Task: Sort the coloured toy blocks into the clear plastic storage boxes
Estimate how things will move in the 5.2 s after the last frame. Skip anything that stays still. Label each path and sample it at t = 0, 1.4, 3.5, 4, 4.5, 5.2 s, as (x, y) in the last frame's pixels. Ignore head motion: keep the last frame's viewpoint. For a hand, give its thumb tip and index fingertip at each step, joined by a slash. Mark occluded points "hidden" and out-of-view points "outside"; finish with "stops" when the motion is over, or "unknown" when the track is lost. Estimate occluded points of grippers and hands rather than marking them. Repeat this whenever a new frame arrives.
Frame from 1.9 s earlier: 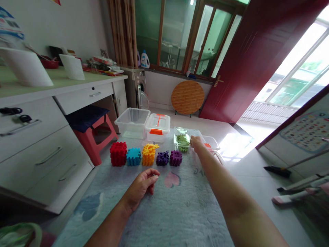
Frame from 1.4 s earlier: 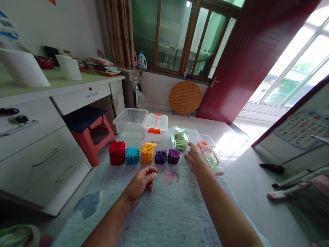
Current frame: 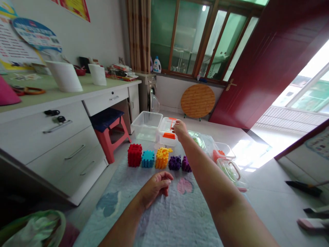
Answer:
clear storage box with orange latches: (169, 135) (213, 219) (193, 229) (180, 217) stops
clear lid with orange handle: (170, 126) (216, 207) (196, 219) (266, 231) (236, 231) (233, 229)
left hand: (171, 183)/(172, 180) (165, 173)/(168, 175) (165, 204)/(175, 186) (152, 197)/(163, 187) (162, 188)/(164, 188) (161, 177)/(162, 177)
right hand: (172, 127)/(173, 122) (223, 203)/(216, 201) (213, 217)/(202, 214) (286, 237)/(276, 229) (246, 229)/(238, 229) (196, 168)/(192, 157)

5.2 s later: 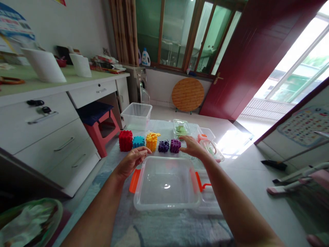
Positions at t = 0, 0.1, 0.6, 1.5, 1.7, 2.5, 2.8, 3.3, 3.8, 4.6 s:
stack of purple waffle blocks: (175, 143) (175, 143) (175, 143) (179, 145) (178, 143) (184, 167) (181, 189) (181, 189) (182, 197) (182, 197)
left hand: (149, 152)/(150, 154) (147, 151)/(149, 152) (168, 146)/(169, 143) (176, 151)/(178, 145) (176, 150)/(177, 144) (182, 176)/(186, 164) (178, 198)/(179, 189) (176, 194)/(180, 188) (179, 191)/(184, 188) (175, 152)/(178, 147)
right hand: (181, 148)/(178, 139) (184, 149)/(181, 141) (201, 178)/(201, 171) (206, 172)/(204, 175) stops

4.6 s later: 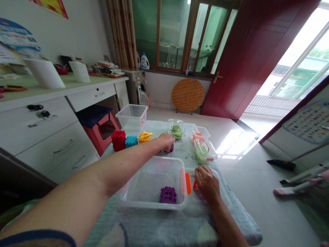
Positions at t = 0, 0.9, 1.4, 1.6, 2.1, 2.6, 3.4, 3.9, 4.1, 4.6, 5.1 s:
stack of purple waffle blocks: (171, 147) (175, 140) (168, 174) (164, 180) (162, 184) (159, 181) (161, 179) (162, 180) stops
left hand: (167, 151)/(171, 146) (171, 146)/(176, 139) (160, 177)/(169, 169) (156, 184)/(166, 176) (157, 187)/(162, 178) (155, 181)/(156, 178) (153, 192)/(156, 187) (164, 196)/(167, 193) (163, 196)/(164, 195) (157, 183)/(164, 178) (154, 188)/(159, 187)

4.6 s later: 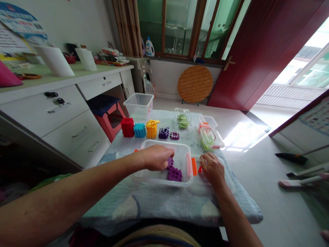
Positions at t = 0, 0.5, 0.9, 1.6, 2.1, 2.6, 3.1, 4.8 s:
left hand: (165, 164)/(171, 161) (162, 169)/(167, 169) (163, 168)/(168, 167) (163, 169)/(170, 160) (169, 168)/(176, 162) (169, 169)/(172, 162) (168, 169)/(173, 160) (164, 169)/(170, 168)
right hand: (202, 157)/(201, 162) (202, 157)/(201, 162) (202, 157)/(201, 162) (202, 157)/(201, 162) (202, 157)/(201, 162) (202, 157)/(201, 163) (199, 168)/(193, 167) (176, 162)/(172, 166)

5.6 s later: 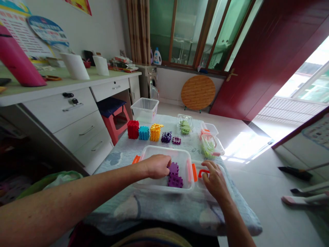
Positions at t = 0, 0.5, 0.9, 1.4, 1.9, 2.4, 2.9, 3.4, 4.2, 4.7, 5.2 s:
stack of purple waffle blocks: (176, 141) (176, 141) (179, 141) (182, 139) (168, 157) (161, 179) stops
stack of dark indigo waffle blocks: (167, 136) (167, 136) (167, 136) (167, 136) (167, 136) (167, 136) (167, 136) (167, 136) (169, 139) (169, 139) (172, 147)
left hand: (166, 171)/(169, 170) (176, 142)/(179, 139) (174, 145)/(179, 144) (178, 143)/(182, 139) (162, 163)/(173, 154) (158, 187)/(164, 173) (158, 178)/(162, 178) (166, 155)/(169, 157) (167, 141)/(172, 138) (168, 140)/(173, 137) (167, 149)/(176, 146)
right hand: (207, 174)/(201, 166) (204, 171)/(199, 170) (203, 172)/(198, 171) stops

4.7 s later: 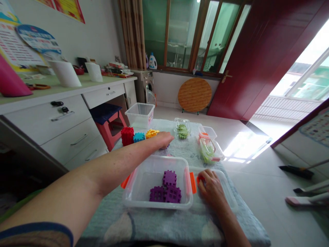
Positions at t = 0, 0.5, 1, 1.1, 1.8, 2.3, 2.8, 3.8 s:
stack of dark indigo waffle blocks: (167, 145) (169, 155) (160, 180) (158, 184) (160, 180) (158, 178) (159, 177) (156, 178)
left hand: (165, 146)/(170, 143) (163, 158)/(173, 154) (155, 183)/(165, 177) (153, 186)/(162, 179) (154, 184)/(161, 175) (146, 186)/(148, 191) (147, 188)/(148, 192) unknown

